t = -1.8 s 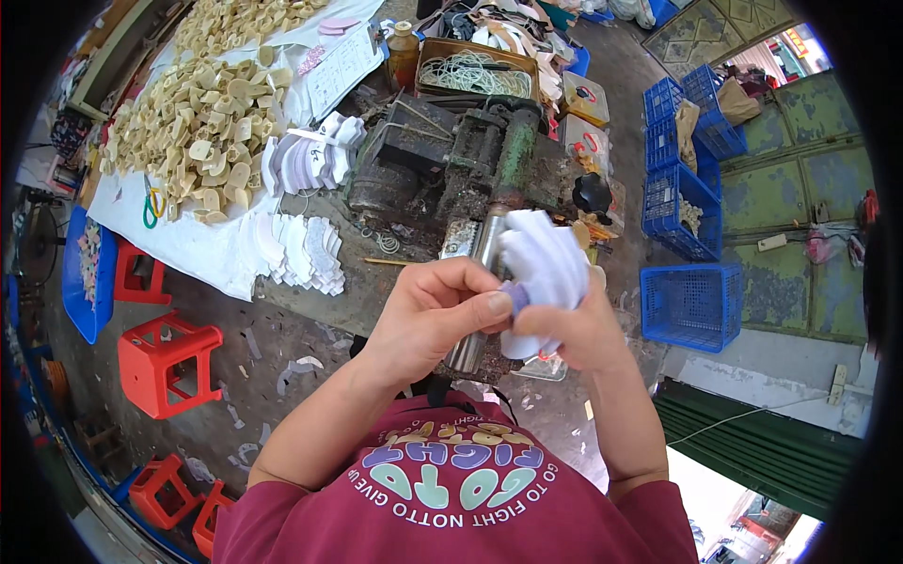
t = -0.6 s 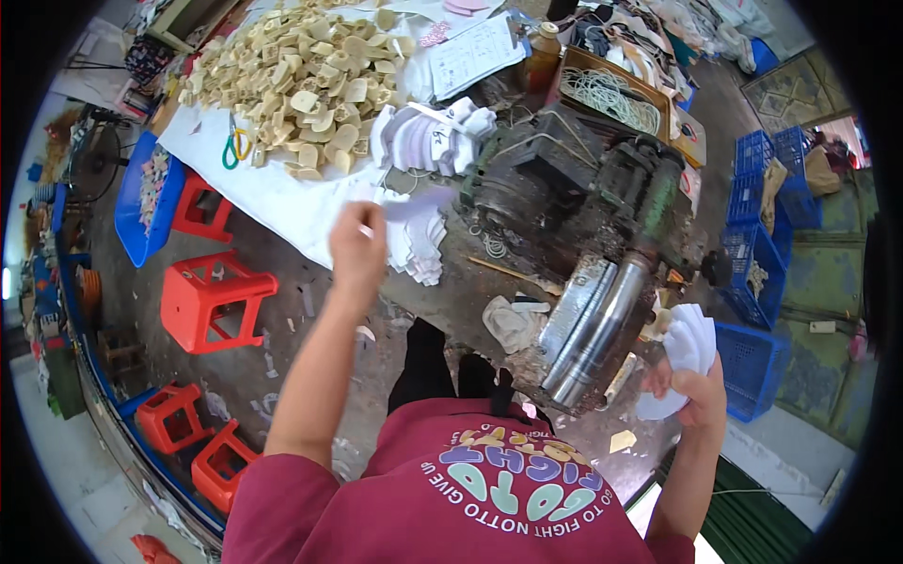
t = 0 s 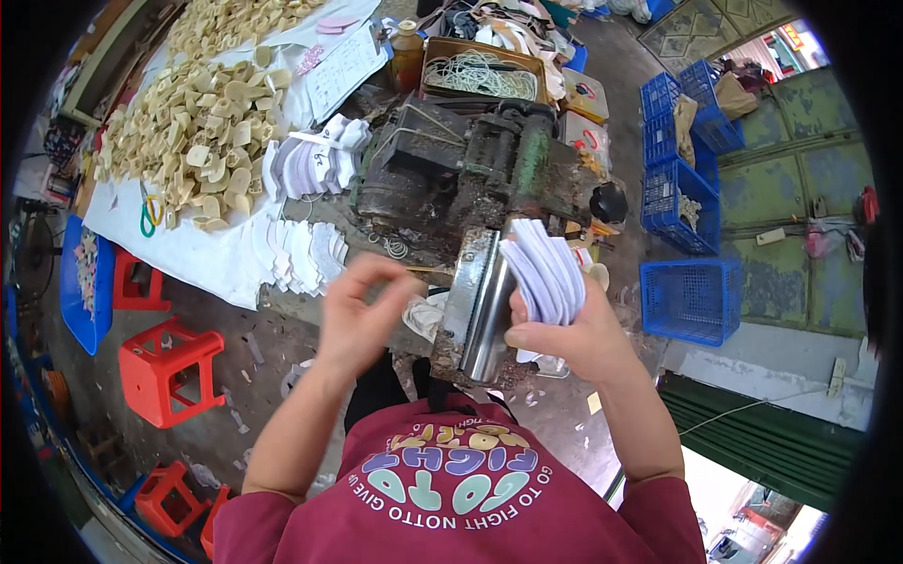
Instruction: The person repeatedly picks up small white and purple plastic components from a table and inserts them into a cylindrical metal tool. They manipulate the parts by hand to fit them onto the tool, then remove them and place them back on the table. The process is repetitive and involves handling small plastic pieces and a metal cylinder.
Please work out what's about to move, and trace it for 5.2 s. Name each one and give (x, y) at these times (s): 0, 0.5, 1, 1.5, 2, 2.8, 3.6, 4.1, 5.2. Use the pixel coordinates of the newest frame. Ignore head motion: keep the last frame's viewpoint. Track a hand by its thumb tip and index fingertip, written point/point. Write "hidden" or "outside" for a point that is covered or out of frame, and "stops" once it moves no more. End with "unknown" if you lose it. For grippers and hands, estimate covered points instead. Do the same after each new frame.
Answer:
stack of white curved pieces: (545, 272) (553, 288) (596, 324) (594, 294) (568, 283) (543, 299) (543, 313) (554, 300) (530, 293)
glittery white and purple curved piece: hidden (520, 311) (543, 313) (434, 293) (255, 244) hidden hidden hidden hidden
left hand: (405, 289)/(396, 280) (513, 309)/(514, 310) (469, 305)/(466, 276) (385, 273)/(383, 268) (254, 269)/(253, 259) (527, 331)/(530, 333) (524, 341)/(522, 355) (491, 358)/(499, 362) (501, 416)/(492, 426)
right hand: (514, 339)/(517, 260) (531, 336)/(527, 267) (588, 367)/(564, 323) (591, 327)/(563, 275) (584, 304)/(531, 252) (509, 366)/(499, 277) (552, 344)/(495, 294) (557, 286)/(520, 257) (534, 273)/(501, 241)

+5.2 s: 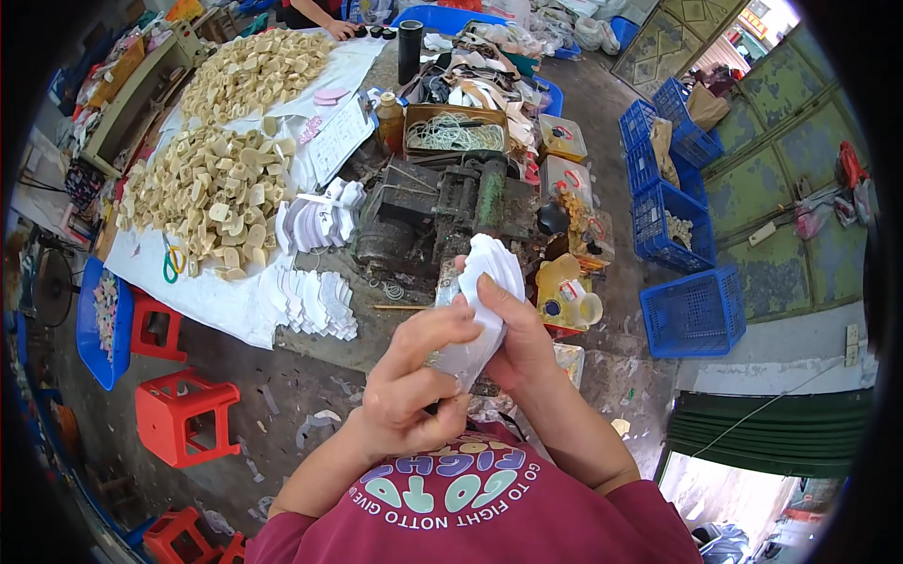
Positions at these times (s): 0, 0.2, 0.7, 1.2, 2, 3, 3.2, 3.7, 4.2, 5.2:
stack of white curved pieces: (487, 296) (492, 292) (496, 278) (472, 304) (556, 268) (499, 298) (484, 307) (544, 334) (545, 302) (485, 298)
glittery white and purple curved piece: hidden hidden hidden (450, 324) (508, 330) (471, 329) (463, 325) (485, 319) (449, 316) hidden
left hand: (460, 383)/(452, 391) (417, 396)/(407, 402) (358, 408)/(339, 390) (450, 323)/(439, 319) (449, 307)/(451, 320) (468, 343)/(479, 343) (460, 340)/(469, 340) (463, 330)/(467, 316) (427, 313)/(424, 305) (459, 320)/(466, 314)
right hand: (483, 276)/(462, 260) (494, 270)/(470, 254) (490, 301)/(471, 238) (450, 365)/(433, 288) (533, 296)/(530, 252) (495, 365)/(461, 283) (462, 381)/(454, 283) (538, 365)/(512, 314) (536, 323)/(519, 295) (450, 346)/(471, 266)

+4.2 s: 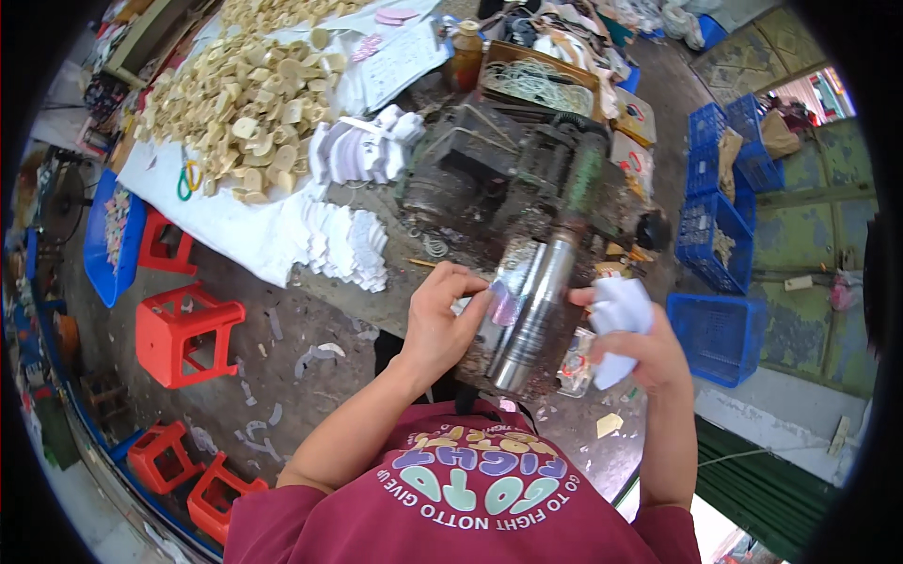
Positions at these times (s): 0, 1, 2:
stack of white curved pieces: (619, 321) (570, 313) (615, 325)
glittery white and purple curved piece: hidden (537, 329) (497, 305)
left hand: (479, 291)/(478, 282) (533, 333)/(540, 324) (477, 296)/(475, 285)
right hand: (605, 345)/(590, 302) (515, 362)/(561, 266) (598, 339)/(586, 300)

